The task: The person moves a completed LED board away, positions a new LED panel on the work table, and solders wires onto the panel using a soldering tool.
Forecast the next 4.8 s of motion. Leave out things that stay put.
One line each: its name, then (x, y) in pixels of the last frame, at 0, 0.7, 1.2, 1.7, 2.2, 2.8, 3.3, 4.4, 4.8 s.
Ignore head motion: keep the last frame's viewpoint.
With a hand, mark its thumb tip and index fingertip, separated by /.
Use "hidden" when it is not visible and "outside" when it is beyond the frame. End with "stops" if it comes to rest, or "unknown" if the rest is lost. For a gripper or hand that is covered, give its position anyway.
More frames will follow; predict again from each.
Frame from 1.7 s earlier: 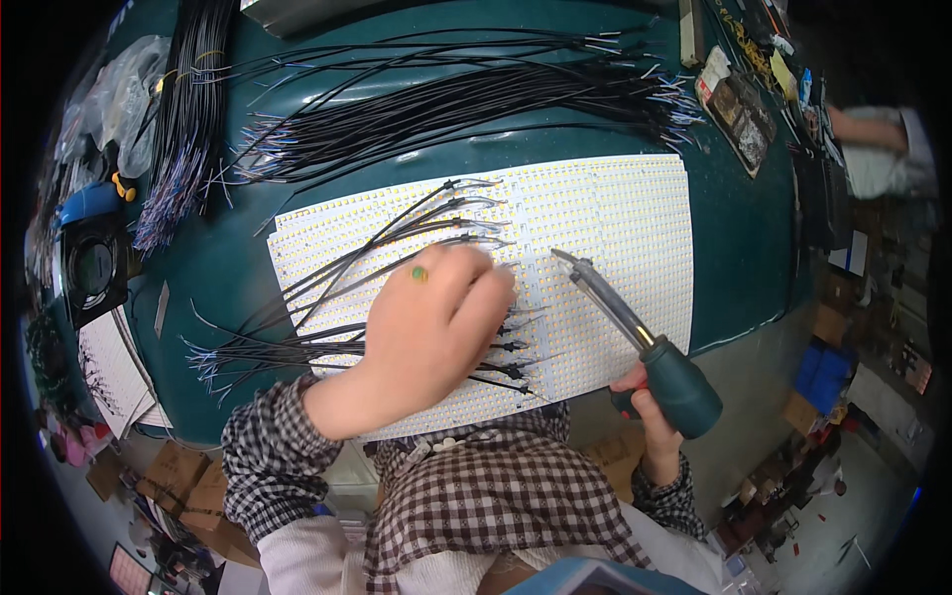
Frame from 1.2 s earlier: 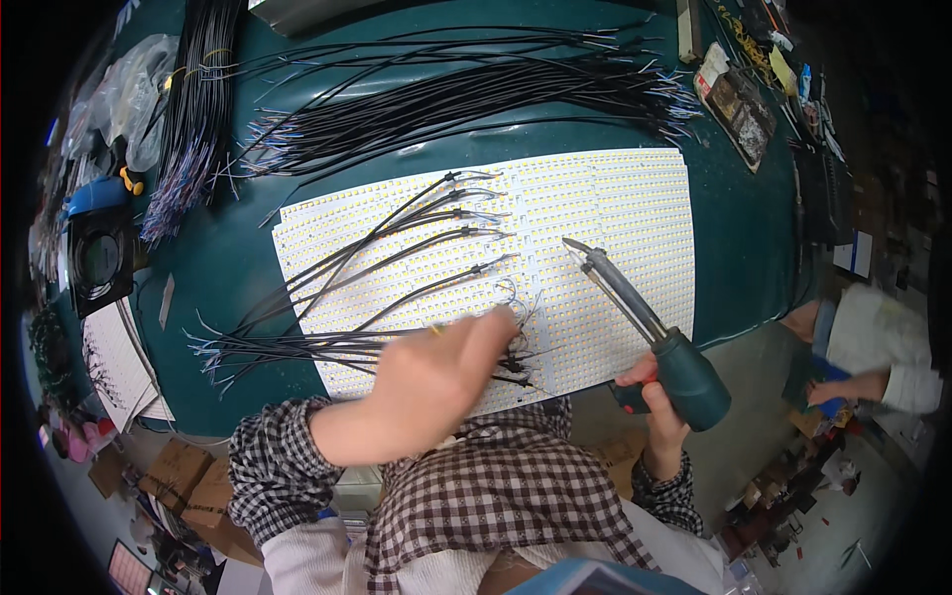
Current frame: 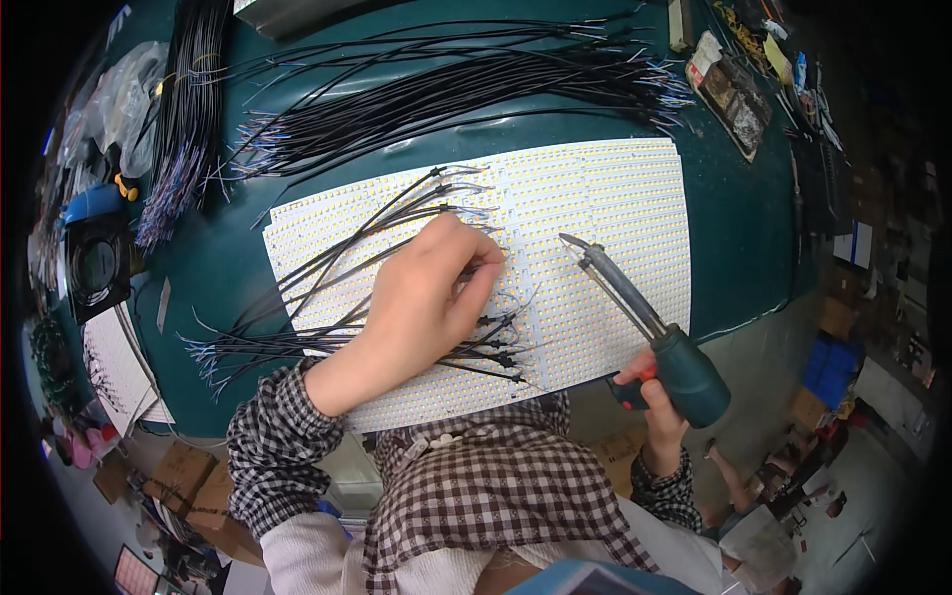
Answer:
green-handled soldering gun: (672, 351) (657, 367) (629, 377) (627, 375) (625, 374) (639, 371) (668, 361) (668, 371) (650, 382)
black two-core cable: (354, 271) (360, 267) (361, 265) (362, 265) (363, 264) (363, 265) (378, 284) hidden hidden
black two-core cable: hidden hidden hidden hidden hidden hidden (346, 325) (366, 294) (366, 296)
left hand: (492, 278)/(486, 268) (492, 271)/(488, 269) (496, 277)/(490, 273) (496, 276)/(493, 272) (498, 278)/(492, 272) (492, 276)/(491, 272) (507, 330)/(494, 308) (499, 297)/(495, 291) (498, 296)/(492, 290)
right hand: (642, 382)/(630, 361) (616, 396)/(629, 357) (593, 400)/(610, 370) (582, 403)/(608, 367) (581, 401)/(607, 368) (595, 401)/(614, 371) (626, 392)/(640, 356) (627, 400)/(638, 362) (612, 408)/(624, 377)

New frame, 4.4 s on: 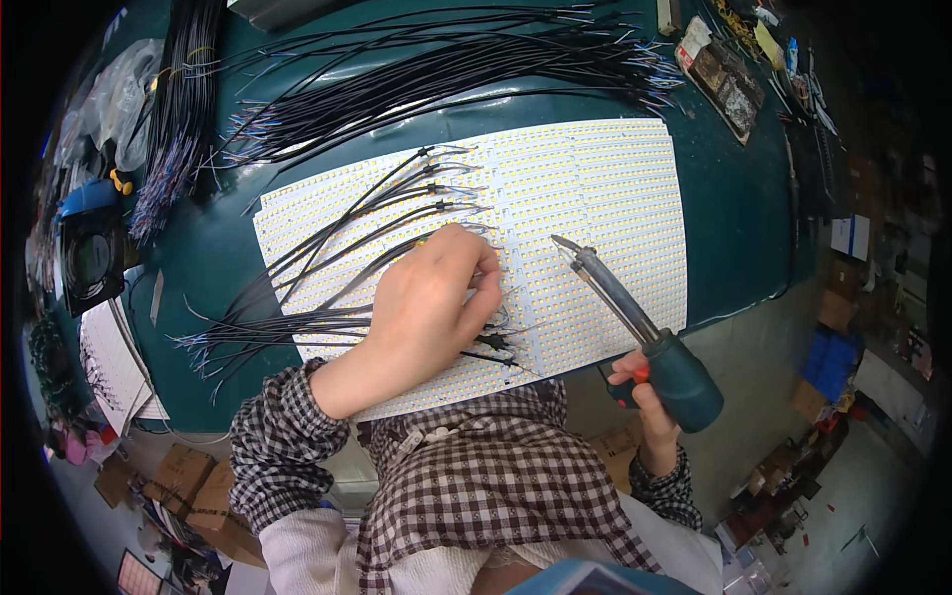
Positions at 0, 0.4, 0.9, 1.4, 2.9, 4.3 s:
green-handled soldering gun: (666, 356) (648, 367) (628, 374) (625, 373) (667, 355) (630, 389)
left hand: (490, 279)/(485, 273) (489, 279)/(482, 272) (490, 281)/(483, 274) (490, 282)/(483, 275) (497, 301)/(497, 290) (494, 294)/(488, 291)
right hand: (624, 386)/(635, 348) (609, 394)/(621, 363) (587, 401)/(608, 366) (594, 392)/(605, 371) (634, 388)/(626, 365) (592, 410)/(608, 388)

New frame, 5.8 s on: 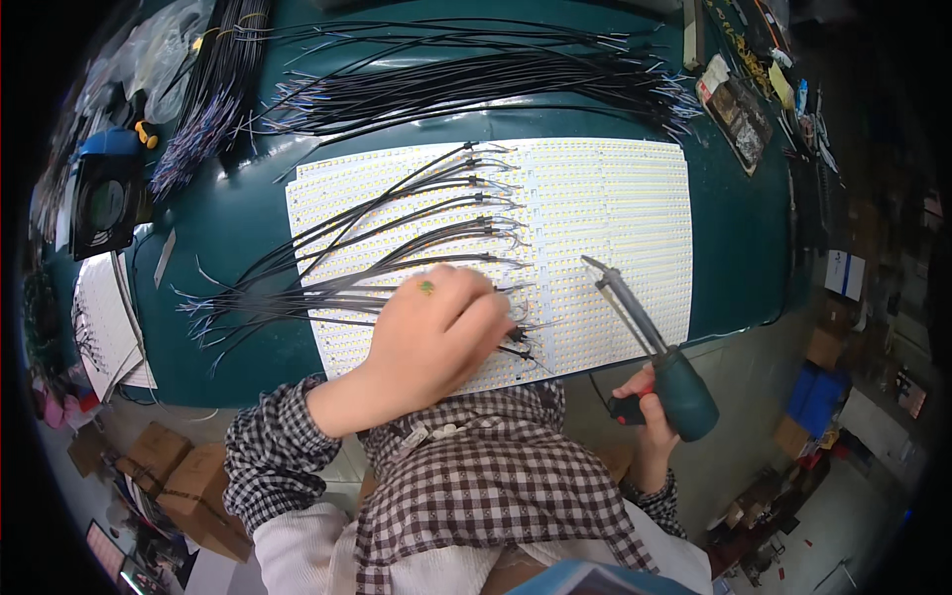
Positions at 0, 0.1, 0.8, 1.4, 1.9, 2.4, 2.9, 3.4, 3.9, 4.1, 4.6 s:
green-handled soldering gun: (671, 369) (678, 362) (684, 363) (686, 365) (681, 367) (670, 373) (658, 387) (661, 383) (656, 389) (655, 390) (645, 393)
black two-core cable: (354, 290) (354, 290) (354, 290) (350, 327) (355, 325) (364, 325) (367, 322) (365, 328) (367, 320) stops
left hand: (505, 314)/(501, 301) (496, 334)/(493, 316) (492, 335)/(514, 313) (527, 317)/(526, 306) (526, 311)/(525, 302) (526, 312)/(526, 306) (527, 309)/(521, 297) (519, 324)/(519, 303) (526, 306)/(520, 301) stops
right hand: (639, 396)/(631, 376) (641, 393)/(642, 360) (651, 393)/(654, 354) (652, 396)/(655, 358) (652, 393)/(649, 364) (641, 406)/(642, 368) (635, 412)/(626, 381) (635, 410)/(627, 378) (625, 416)/(628, 381) (630, 415)/(623, 384) (607, 417)/(616, 392)

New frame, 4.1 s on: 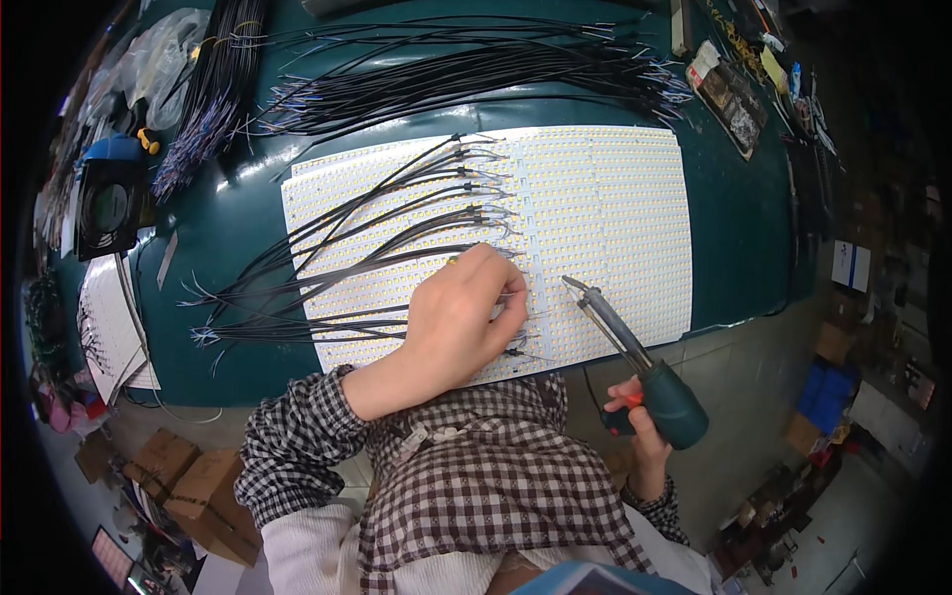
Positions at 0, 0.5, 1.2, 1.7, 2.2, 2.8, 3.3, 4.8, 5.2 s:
green-handled soldering gun: (659, 382) (649, 386) (634, 390) (631, 390) (629, 393) (655, 386) (661, 386) (635, 408) (628, 407)
black two-core cable: (360, 311) (359, 312) (361, 310) (362, 312) (363, 310) (389, 265) stops
left hand: (518, 295)/(512, 292) (518, 298)/(514, 291) (515, 296)/(512, 292) (515, 295)/(514, 291) (515, 295)/(513, 291) (513, 337)/(516, 318) (522, 331)/(521, 309) (516, 312)/(511, 309) (517, 310)/(512, 307)
right hand: (634, 409)/(626, 378) (611, 412)/(619, 386) (594, 411)/(608, 395) (590, 412)/(608, 384) (595, 411)/(610, 388) (615, 405)/(620, 395) (629, 408)/(632, 388) (597, 428)/(616, 399) (587, 430)/(610, 397)

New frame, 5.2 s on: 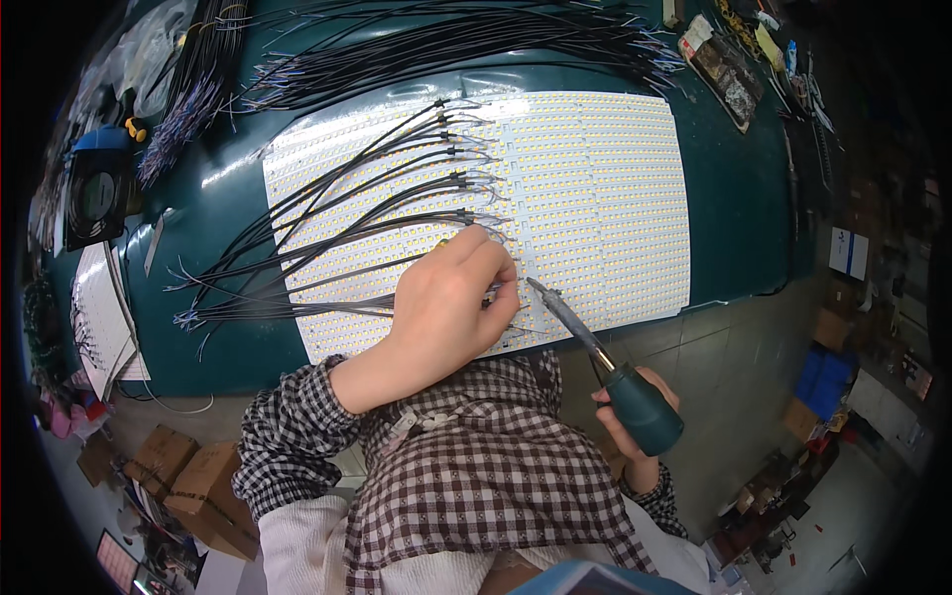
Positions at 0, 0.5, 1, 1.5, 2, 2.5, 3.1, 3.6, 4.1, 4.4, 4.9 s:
green-handled soldering gun: (626, 387) (622, 384) (631, 386) (645, 377) (658, 370) (662, 372) (658, 382) (639, 396) (626, 398) (625, 396) (640, 392)
black two-core cable: hidden hidden hidden (337, 303) (337, 303) (367, 278) stops
left hand: (506, 283)/(500, 278) (506, 283)/(500, 279) (506, 283)/(500, 280) (494, 307)/(489, 295) (499, 327)/(498, 315) (505, 316)/(507, 309) (515, 303)/(510, 297) stops
right hand: (583, 411)/(607, 376) (579, 408)/(607, 374) (587, 409)/(610, 378) (602, 400)/(612, 379) (619, 392)/(623, 377) (623, 391)/(628, 373) (617, 406)/(628, 376) (599, 418)/(614, 393) (583, 419)/(609, 385) (580, 419)/(606, 384) (598, 414)/(611, 394)

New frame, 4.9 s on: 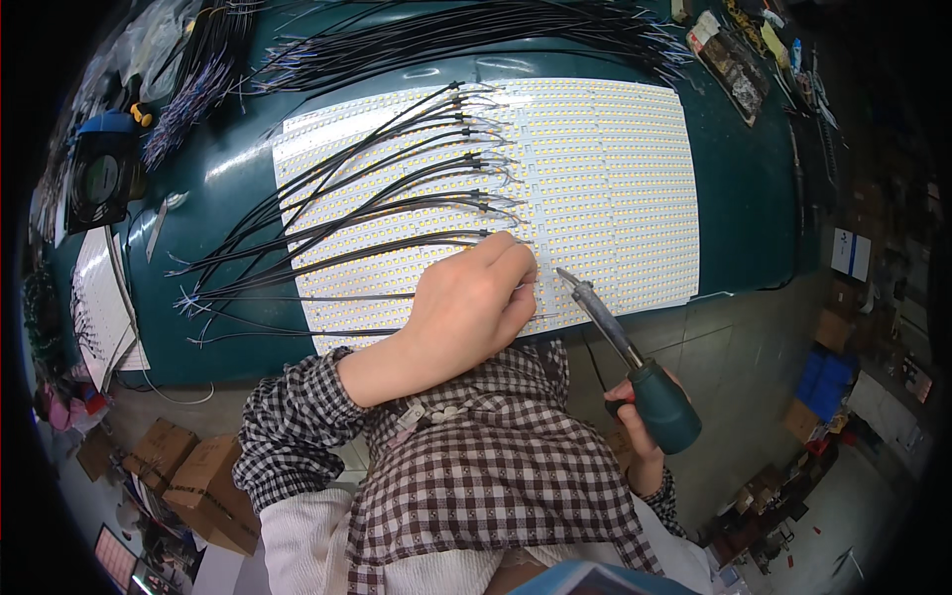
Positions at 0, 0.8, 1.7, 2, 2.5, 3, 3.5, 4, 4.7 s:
green-handled soldering gun: (650, 382) (690, 354) (687, 362) (687, 362) (688, 364) (686, 362) (687, 364) (688, 364) (675, 382)
left hand: (524, 289)/(521, 282) (501, 344)/(524, 313) (505, 321)/(516, 307) (510, 319)/(525, 314) (514, 311)/(521, 306) (518, 313)/(520, 306) (519, 310)/(519, 303) (522, 306)/(522, 297) (524, 303)/(523, 297)
right hand: (608, 405)/(621, 385) (655, 383)/(658, 343) (655, 390)/(654, 353) (655, 391)/(653, 354) (656, 391)/(650, 361) (656, 387)/(655, 352) (657, 389)/(655, 354) (657, 390)/(657, 354) (643, 411)/(643, 374)

